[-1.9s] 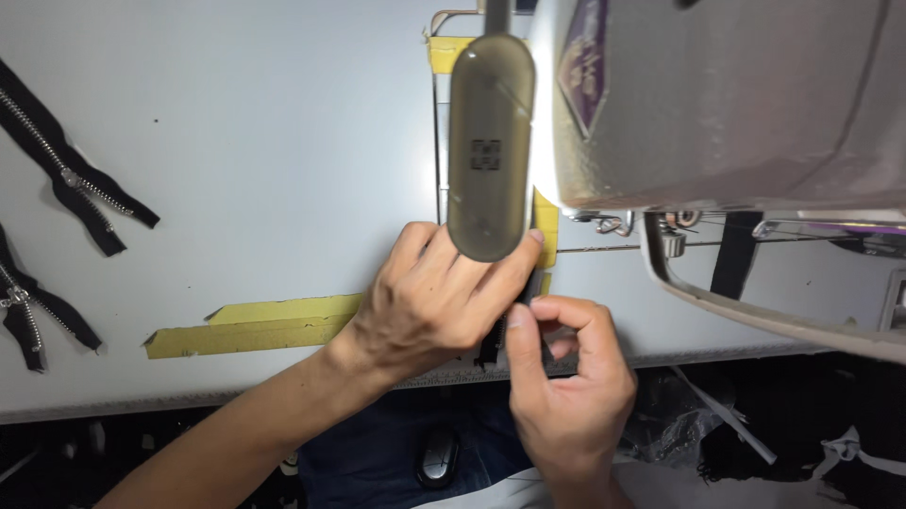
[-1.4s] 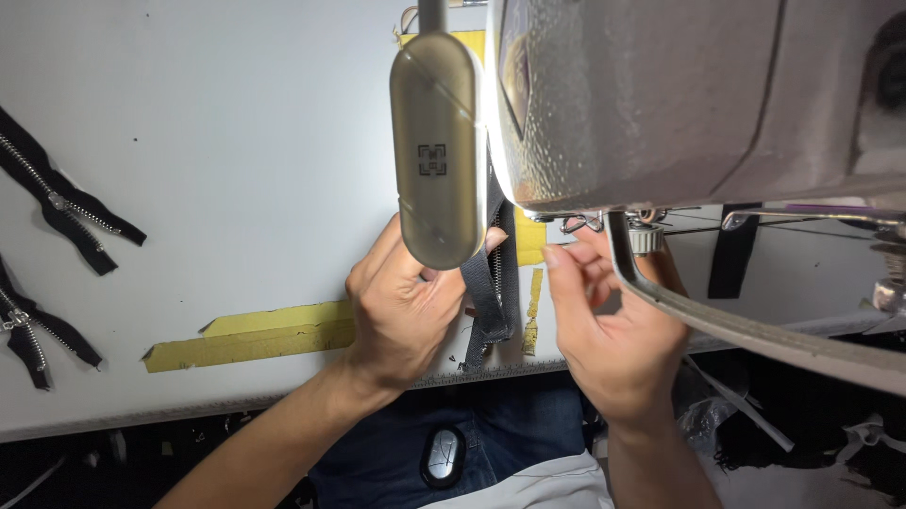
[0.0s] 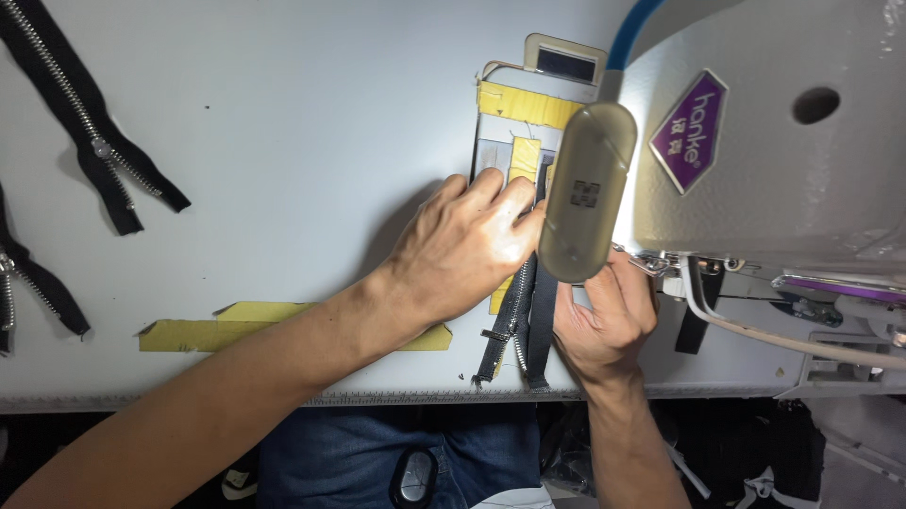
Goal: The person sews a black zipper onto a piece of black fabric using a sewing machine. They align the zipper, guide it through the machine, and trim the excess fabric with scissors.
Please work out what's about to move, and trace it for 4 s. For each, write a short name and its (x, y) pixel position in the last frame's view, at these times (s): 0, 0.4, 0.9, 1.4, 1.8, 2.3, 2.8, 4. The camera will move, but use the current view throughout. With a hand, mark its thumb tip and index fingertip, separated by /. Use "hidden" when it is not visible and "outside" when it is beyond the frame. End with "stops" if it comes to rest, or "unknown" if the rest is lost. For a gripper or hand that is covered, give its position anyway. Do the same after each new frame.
black fabric strip: (544, 283) (539, 280) (539, 273) (541, 280) (540, 288) (539, 274) (539, 293) (533, 252)
left hand: (517, 212)/(519, 226) (517, 246)/(528, 226) (512, 245)/(519, 240) (525, 257)/(528, 231) (522, 257)/(531, 204) (527, 234)/(521, 202) (531, 233)/(513, 213) (511, 290)/(518, 255)
right hand: (584, 252)/(575, 258) (575, 255)/(559, 270) (562, 252)/(544, 243) (574, 258)/(573, 291) (577, 266)/(582, 300) (563, 268)/(542, 254) (561, 267)/(551, 273) (566, 298)/(562, 274)

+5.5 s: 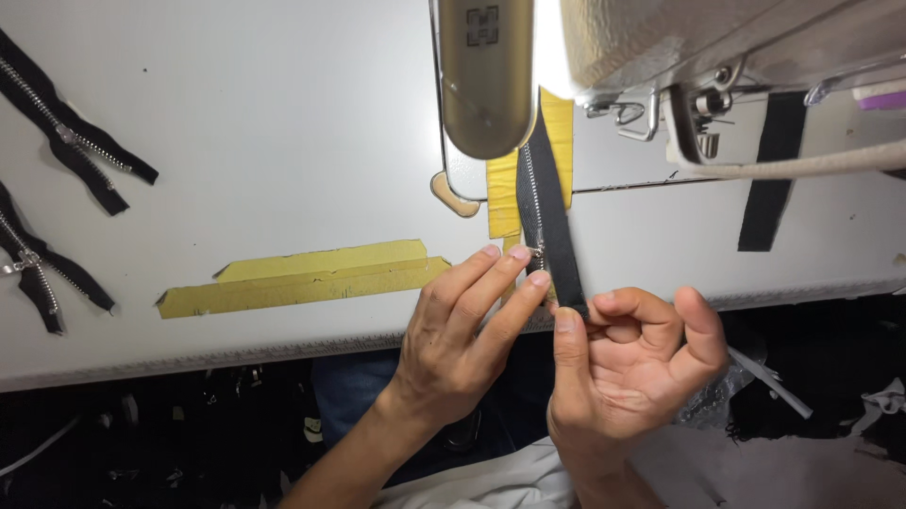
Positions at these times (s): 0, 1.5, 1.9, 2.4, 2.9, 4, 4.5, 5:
black metal-toothed zipper: (531, 191) (519, 186) (520, 192) (532, 192) (555, 197) (505, 181) (504, 193) (507, 185)
black fabric strip: (551, 198) (540, 177) (540, 173) (549, 166) (539, 165) (522, 169) (521, 174) (526, 177)
left hand: (530, 303)/(540, 279) (498, 290)/(522, 267) (499, 181)/(544, 170) (529, 191)/(552, 174) (519, 219)/(532, 184) (480, 168)/(498, 149) (503, 175)/(500, 140) (505, 183)/(505, 128)
right hand: (565, 319)/(680, 294) (563, 248)/(526, 221) (592, 289)/(537, 255) (572, 280)/(531, 262) (590, 279)/(557, 254) (544, 168)/(515, 153) (535, 169)/(504, 157) (544, 170)/(510, 155)

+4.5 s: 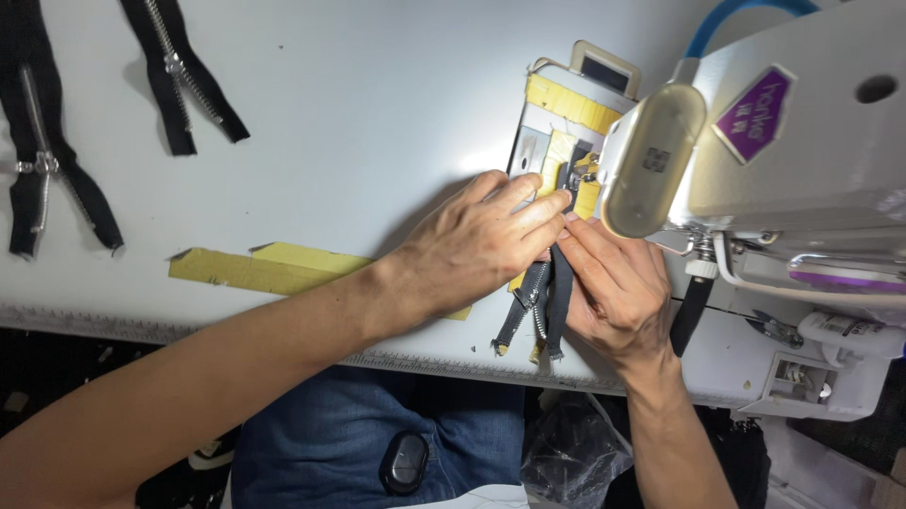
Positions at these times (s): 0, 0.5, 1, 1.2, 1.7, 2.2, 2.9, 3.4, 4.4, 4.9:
black metal-toothed zipper: (544, 262) (547, 256) (547, 256) (550, 243) (556, 229) (556, 223) (562, 223) (576, 245) (596, 242) (577, 246)
black fabric strip: (562, 252) (564, 255) (564, 253) (567, 237) (572, 227) (571, 223) (574, 221) (586, 248) (591, 232) (588, 243)
left hand: (546, 248)/(553, 222) (544, 254)/(557, 214) (541, 254)/(550, 214) (548, 239)/(552, 199) (561, 244)/(565, 202) (554, 238)/(564, 205) (555, 242)/(556, 218) (568, 302)/(579, 275) (558, 291)/(576, 273) (557, 289)/(583, 285)
right hand: (573, 251)/(555, 235) (580, 254)/(560, 235) (579, 252)/(558, 231) (580, 238)/(562, 216) (585, 233)/(570, 210) (586, 236)/(567, 206) (553, 304)/(588, 275) (570, 320)/(570, 306) (610, 258)/(619, 227) (568, 330)/(575, 288)

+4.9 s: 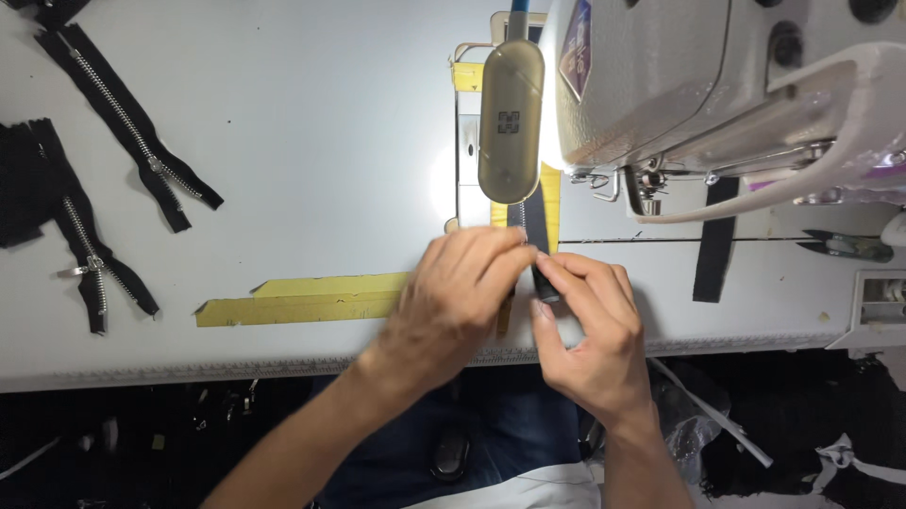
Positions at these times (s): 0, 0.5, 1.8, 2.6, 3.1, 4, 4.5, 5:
black metal-toothed zipper: (518, 215) (522, 216) (536, 206) (506, 196) (506, 195) (512, 196) (506, 194) (522, 218)
black fabric strip: (535, 209) (539, 215) (529, 191) (518, 190) (516, 188) (526, 201) (534, 213) (538, 213)
left hand: (509, 262)/(534, 252) (508, 224)/(534, 202) (510, 241)/(532, 212) (496, 209)/(511, 193) (507, 214)/(504, 193) (511, 213)/(517, 177) (518, 187)/(510, 194) (521, 191)/(497, 198)
right hand: (546, 299)/(537, 256) (540, 271)/(552, 242) (581, 235)/(589, 210) (520, 213)/(511, 203) (522, 219)/(507, 205) (546, 208)/(528, 196) (551, 202)/(525, 191) (562, 199)/(572, 197)

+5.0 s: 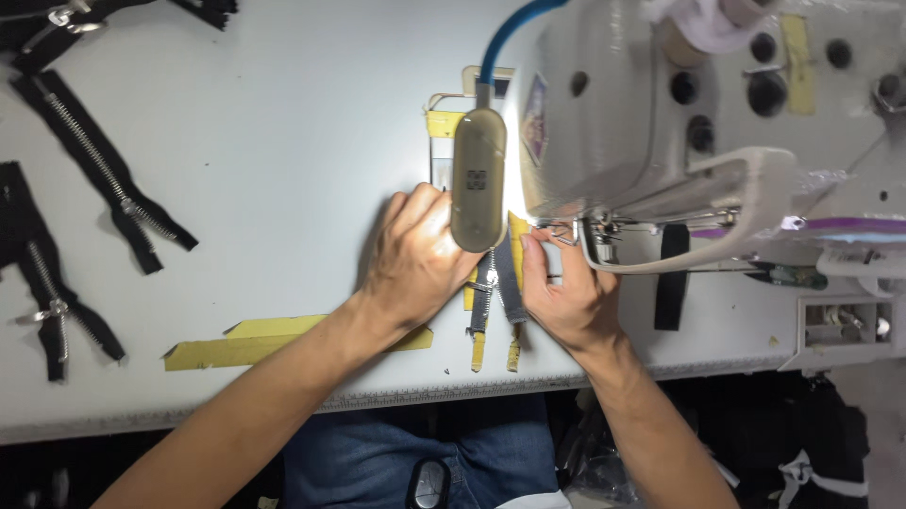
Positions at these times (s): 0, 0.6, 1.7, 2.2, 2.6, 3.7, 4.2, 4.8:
black metal-toothed zipper: (490, 259) (487, 255) (480, 235) (483, 236) (484, 234) (479, 205) (474, 217) (490, 233)
black fabric strip: (504, 254) (504, 255) (491, 229) (497, 237) (504, 258) (489, 197) (483, 207) (494, 253)
left hand: (488, 234)/(466, 240) (481, 238)/(477, 241) (471, 241)/(472, 223) (478, 247)/(484, 229) (478, 246)/(484, 226) (469, 223)/(470, 204) (472, 261)/(465, 249) (465, 248)/(474, 256)
right hand: (527, 240)/(536, 238) (518, 221)/(499, 219) (506, 245)/(489, 226) (519, 246)/(492, 226) (516, 249)/(498, 239) (523, 237)/(490, 210) (517, 270)/(508, 236) (486, 296)/(500, 265)

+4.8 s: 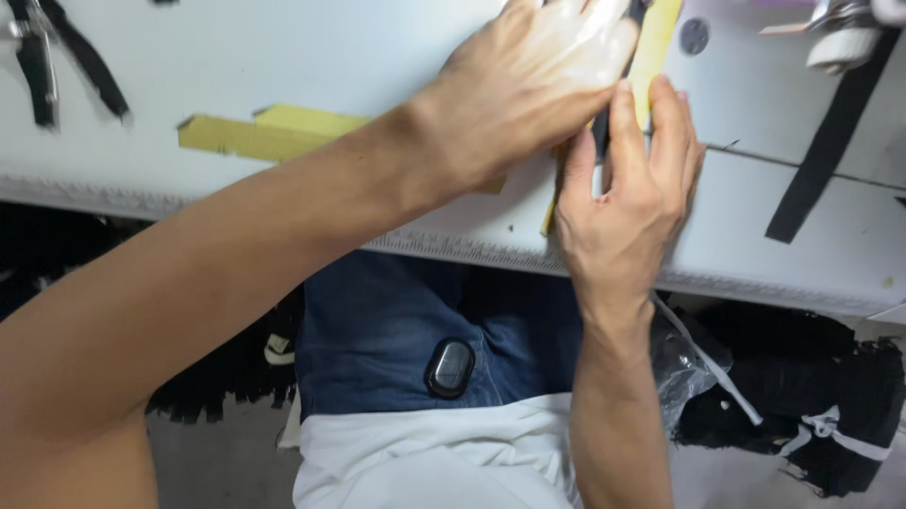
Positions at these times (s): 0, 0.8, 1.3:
black metal-toothed zipper: (630, 28) outside (606, 12)
black fabric strip: (623, 64) outside outside
left hand: (580, 56)/(592, 64) (593, 6)/(550, 20) (598, 18)/(590, 10)
right hand: (593, 126)/(627, 81) (584, 90)/(630, 48) (630, 82)/(618, 61)

